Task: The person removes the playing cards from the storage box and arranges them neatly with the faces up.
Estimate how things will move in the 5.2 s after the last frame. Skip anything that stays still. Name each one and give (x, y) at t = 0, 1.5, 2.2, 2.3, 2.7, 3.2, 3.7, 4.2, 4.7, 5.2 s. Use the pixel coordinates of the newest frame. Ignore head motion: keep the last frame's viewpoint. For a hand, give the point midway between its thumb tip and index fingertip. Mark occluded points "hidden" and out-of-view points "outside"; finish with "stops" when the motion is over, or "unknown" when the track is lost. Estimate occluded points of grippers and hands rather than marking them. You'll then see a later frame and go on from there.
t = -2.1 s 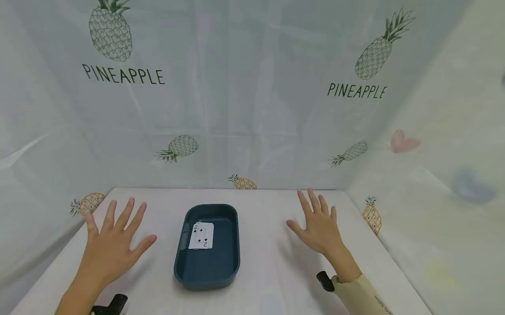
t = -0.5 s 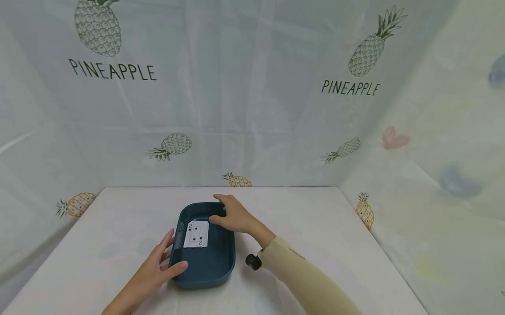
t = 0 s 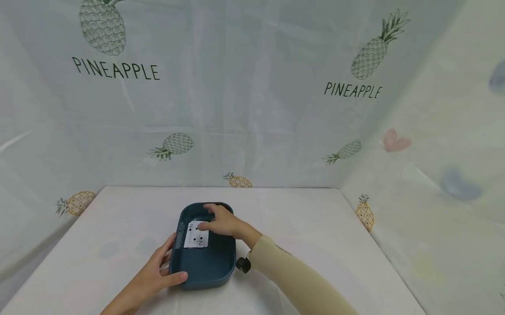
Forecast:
two of spades playing card: (197, 234) (195, 234) (198, 234) (198, 234) (199, 233) (203, 231) (213, 223) (244, 219) (254, 224) (256, 227)
right hand: (199, 218) (196, 239) (201, 238) (201, 238) (201, 237) (203, 234) (214, 227) (246, 222) (256, 228) (259, 230)

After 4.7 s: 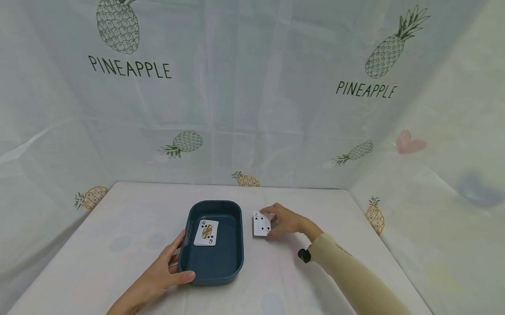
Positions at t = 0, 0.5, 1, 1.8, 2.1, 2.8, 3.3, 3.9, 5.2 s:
right hand: (264, 227) (267, 230) (266, 230) (265, 229) (265, 229) (263, 222) (233, 210) (205, 232) (206, 240)

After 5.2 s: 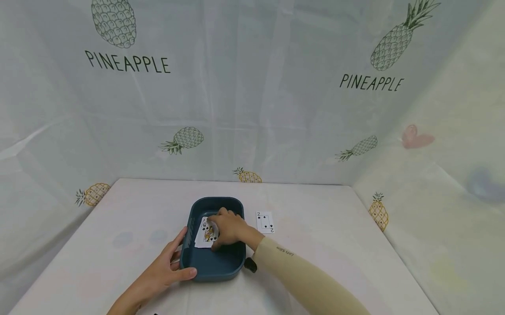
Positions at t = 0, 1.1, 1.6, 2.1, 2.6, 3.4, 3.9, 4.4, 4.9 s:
black queen playing card: (208, 233) (214, 223) (234, 214) (261, 217) (278, 220) stops
right hand: (208, 237) (214, 226) (236, 218) (263, 220) (281, 224) stops

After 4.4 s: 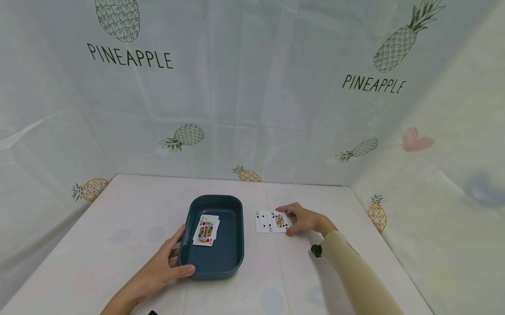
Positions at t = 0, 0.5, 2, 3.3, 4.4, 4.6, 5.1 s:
king of hearts playing card: (205, 231) (205, 231) (205, 231) (205, 231) (203, 231) (203, 230) (214, 224)
right hand: (284, 226) (284, 226) (234, 216) (204, 236) (202, 235) (200, 232) (213, 226)

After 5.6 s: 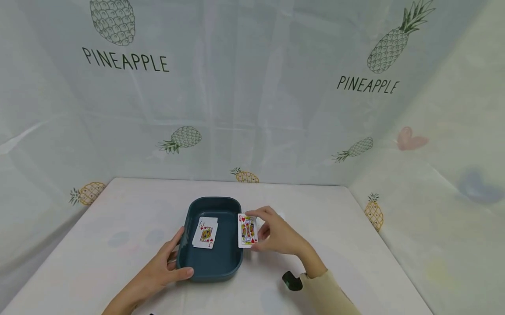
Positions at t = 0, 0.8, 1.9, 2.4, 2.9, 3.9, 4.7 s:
king of hearts playing card: (248, 231) (295, 225) stops
right hand: (248, 234) (297, 228) (299, 228) (298, 227) stops

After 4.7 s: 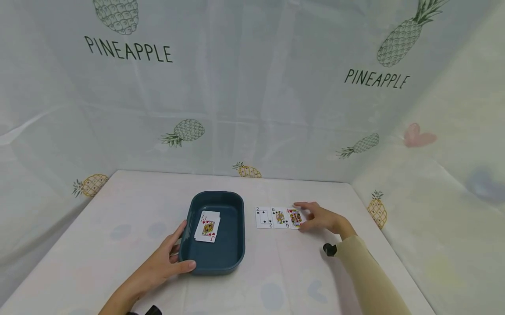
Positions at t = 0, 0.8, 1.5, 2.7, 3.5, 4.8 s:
jack of hearts playing card: (208, 228) (208, 228) (208, 228) (208, 228) (208, 230) (226, 213)
right hand: (300, 219) (262, 202) (209, 221) (205, 231) (206, 232) (225, 214)

